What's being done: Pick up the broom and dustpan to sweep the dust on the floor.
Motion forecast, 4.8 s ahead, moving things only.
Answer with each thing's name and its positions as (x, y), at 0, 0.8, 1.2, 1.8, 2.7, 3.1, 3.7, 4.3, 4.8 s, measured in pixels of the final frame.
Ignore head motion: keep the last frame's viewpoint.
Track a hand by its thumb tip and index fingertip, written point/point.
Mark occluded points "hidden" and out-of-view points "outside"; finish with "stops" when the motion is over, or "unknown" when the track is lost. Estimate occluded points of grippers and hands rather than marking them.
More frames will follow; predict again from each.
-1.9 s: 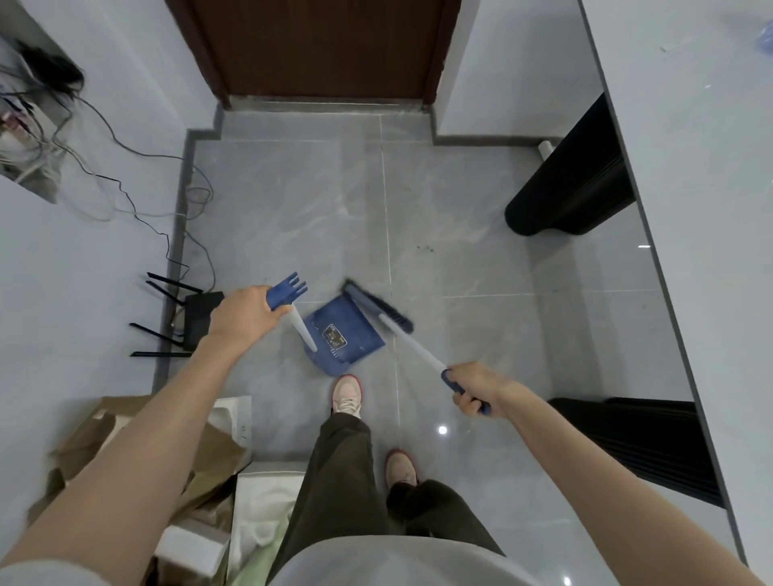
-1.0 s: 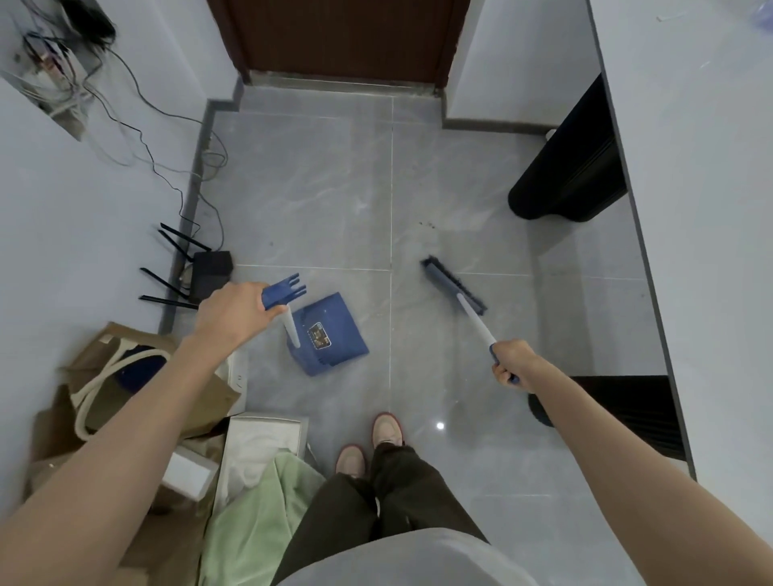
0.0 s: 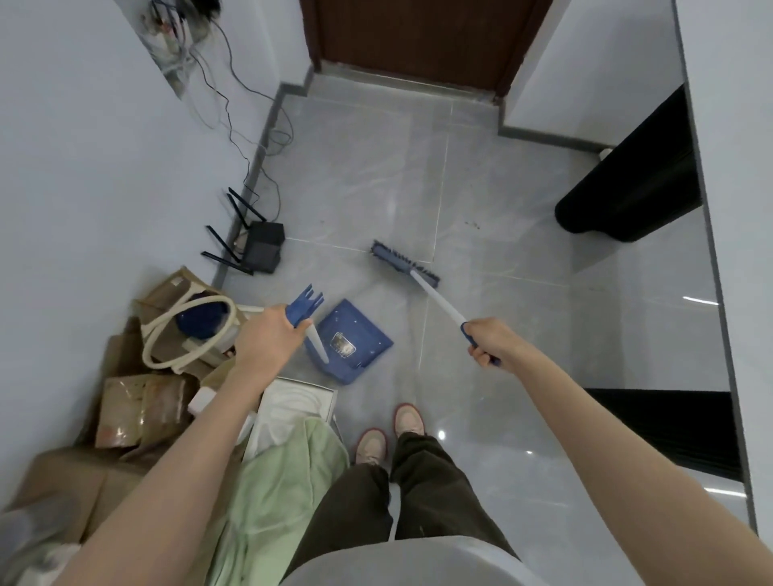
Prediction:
blue broom with white handle: (428, 288) (386, 338) (442, 293) (470, 350) (482, 435) (523, 442) (513, 456) (555, 466) (636, 507)
blue long-handled dustpan: (338, 343) (328, 350) (357, 356) (428, 449) (432, 490) (443, 496) (448, 522) (459, 539) (476, 544)
left hand: (310, 313)/(305, 295) (306, 316)/(293, 321) (329, 331)/(316, 341) (389, 452)/(375, 467) (395, 484)/(383, 495) (407, 483)/(394, 493) (409, 505)/(397, 511) (435, 509)/(411, 497) (465, 508)/(438, 499)
right hand: (473, 335)/(471, 336) (466, 369)/(472, 377) (500, 339)/(499, 345) (520, 372)/(531, 393) (560, 427)/(565, 440) (607, 438)/(612, 445) (589, 498)/(582, 507) (637, 513)/(628, 522) (668, 570)/outside

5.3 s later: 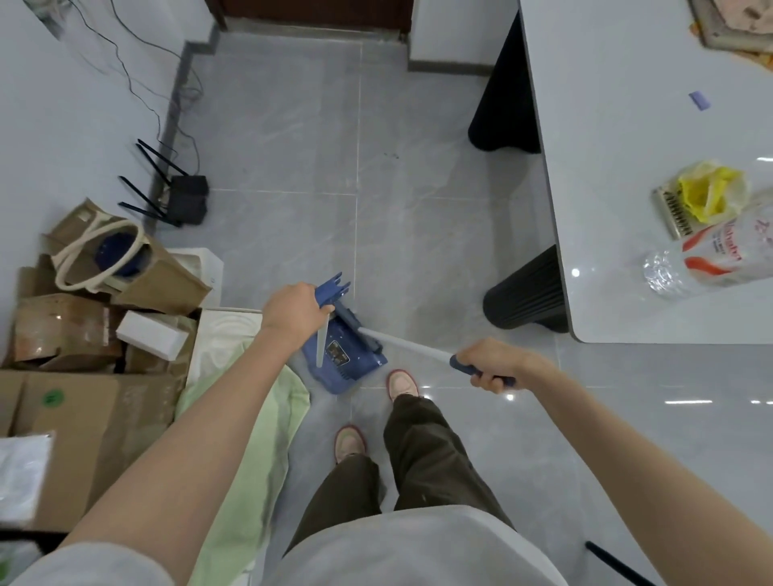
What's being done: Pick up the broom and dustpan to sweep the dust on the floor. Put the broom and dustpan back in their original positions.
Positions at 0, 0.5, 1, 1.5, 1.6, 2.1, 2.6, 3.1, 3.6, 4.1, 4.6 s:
blue broom with white handle: (397, 343) (435, 331) (456, 367) (434, 447) (448, 457) (516, 528) (555, 568) outside outside outside outside
blue long-handled dustpan: (335, 352) (328, 368) (348, 395) (385, 437) (395, 447) (451, 503) (482, 556) (589, 554) outside outside outside
left hand: (329, 305)/(312, 306) (318, 337)/(297, 342) (337, 370)/(319, 370) (367, 408)/(354, 407) (378, 421)/(368, 414) (433, 483)/(416, 479) (496, 522)/(472, 521) (618, 520)/(588, 509) outside outside outside
right hand: (462, 368)/(470, 371) (479, 383)/(473, 397) (491, 429)/(487, 437) (514, 485)/(498, 475) (515, 493)/(497, 475) (529, 537)/(522, 500) (609, 528)/(596, 532) (768, 557)/outside outside outside outside

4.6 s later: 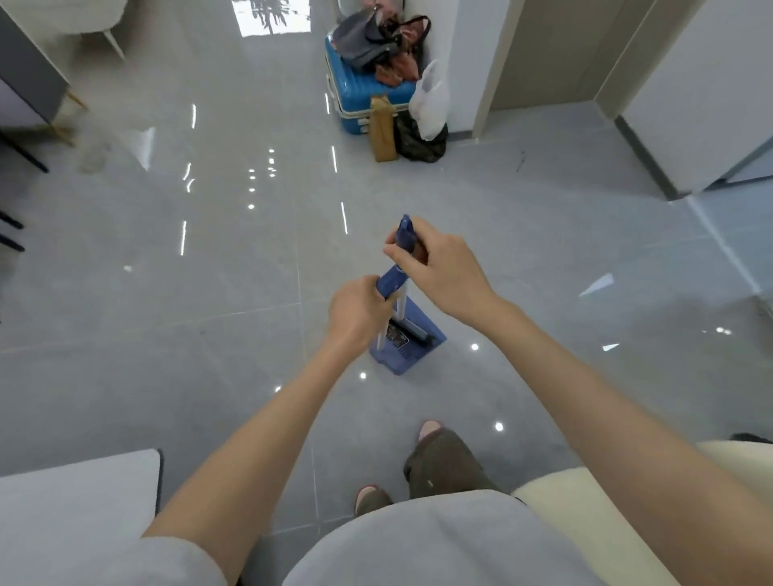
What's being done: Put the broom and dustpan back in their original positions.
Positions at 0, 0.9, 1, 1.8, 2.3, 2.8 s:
blue broom with white handle: (402, 304) (523, 51) (524, 37) outside outside outside
blue long-handled dustpan: (396, 338) (501, 109) (503, 94) (527, 18) (528, 3) (514, 8)
left hand: (392, 290)/(382, 304) (504, 70)/(493, 76) (507, 60)/(498, 65) outside outside outside
right hand: (388, 245)/(399, 248) (524, 9)/(525, 13) outside/(528, 3) outside outside outside

